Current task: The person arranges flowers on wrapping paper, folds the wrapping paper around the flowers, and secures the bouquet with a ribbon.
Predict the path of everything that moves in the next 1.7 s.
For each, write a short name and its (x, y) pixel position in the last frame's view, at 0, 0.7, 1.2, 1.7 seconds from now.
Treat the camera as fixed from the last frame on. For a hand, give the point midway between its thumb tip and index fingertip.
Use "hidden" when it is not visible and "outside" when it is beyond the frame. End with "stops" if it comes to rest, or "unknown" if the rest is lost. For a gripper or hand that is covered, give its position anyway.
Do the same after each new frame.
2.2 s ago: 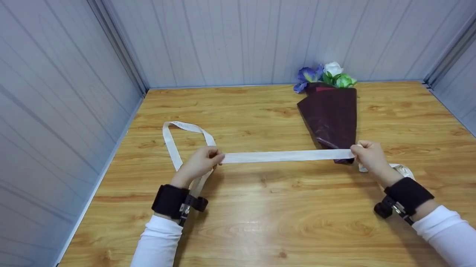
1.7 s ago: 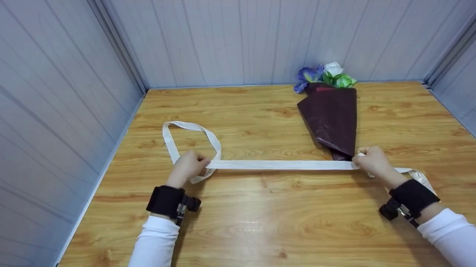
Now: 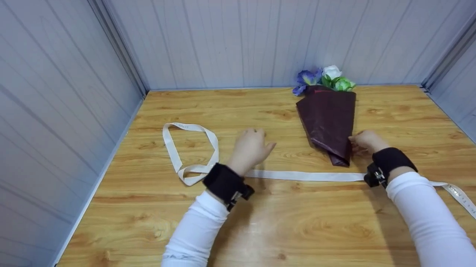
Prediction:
left hand: (268, 139) (322, 143) (326, 138) unknown
right hand: (346, 139) (339, 137) (325, 139) unknown

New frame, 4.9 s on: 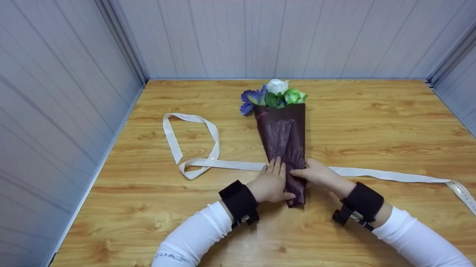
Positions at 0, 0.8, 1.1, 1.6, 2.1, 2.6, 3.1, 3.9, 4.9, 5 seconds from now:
long white ribbon: (260, 167) (260, 167) (260, 167) (267, 168) (268, 166) (276, 154) (284, 150) (286, 152) stops
left hand: (287, 178) (273, 175) (242, 162) (234, 166) (229, 164) (269, 135) (291, 130) (296, 133) stops
right hand: (289, 168) (282, 179) unknown

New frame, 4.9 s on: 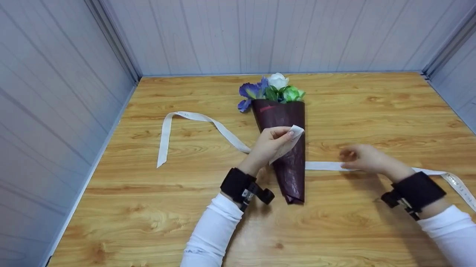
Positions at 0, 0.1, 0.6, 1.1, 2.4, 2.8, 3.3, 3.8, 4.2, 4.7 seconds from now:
right hand: (336, 159) (347, 169) (361, 172) (378, 148) (356, 100) (289, 120) unknown

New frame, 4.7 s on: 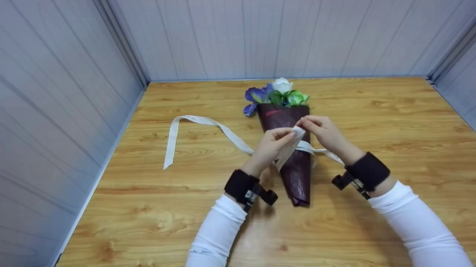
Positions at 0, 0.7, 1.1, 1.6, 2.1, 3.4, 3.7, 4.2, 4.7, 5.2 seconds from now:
right hand: (295, 124) (287, 136) (285, 139) (290, 117) (301, 109) (302, 101) (300, 127) (302, 130) (302, 131) (305, 126)

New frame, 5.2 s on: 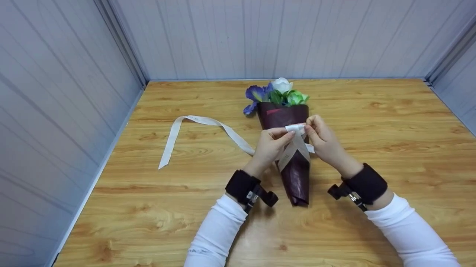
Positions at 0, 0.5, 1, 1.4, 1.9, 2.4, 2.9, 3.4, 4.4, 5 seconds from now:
long white ribbon: (291, 149) (292, 149) (294, 151) (294, 150) (294, 149) (295, 149) (296, 149) (299, 149) (301, 150) (293, 149)
left hand: (294, 131) (292, 135) (293, 133) (289, 131) (287, 133) (290, 137) (290, 144) (287, 159) (292, 157) (280, 141)
right hand: (304, 126) (301, 124) (288, 133) (291, 129) (291, 127) (290, 128) (292, 128) (297, 128) (297, 130) (303, 133)

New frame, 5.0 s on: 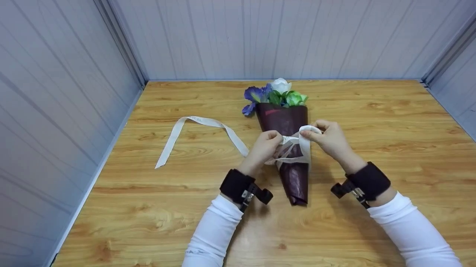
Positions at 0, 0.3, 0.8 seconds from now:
left hand: (279, 140) (274, 139) (258, 135)
right hand: (301, 133) (306, 134) (316, 129)

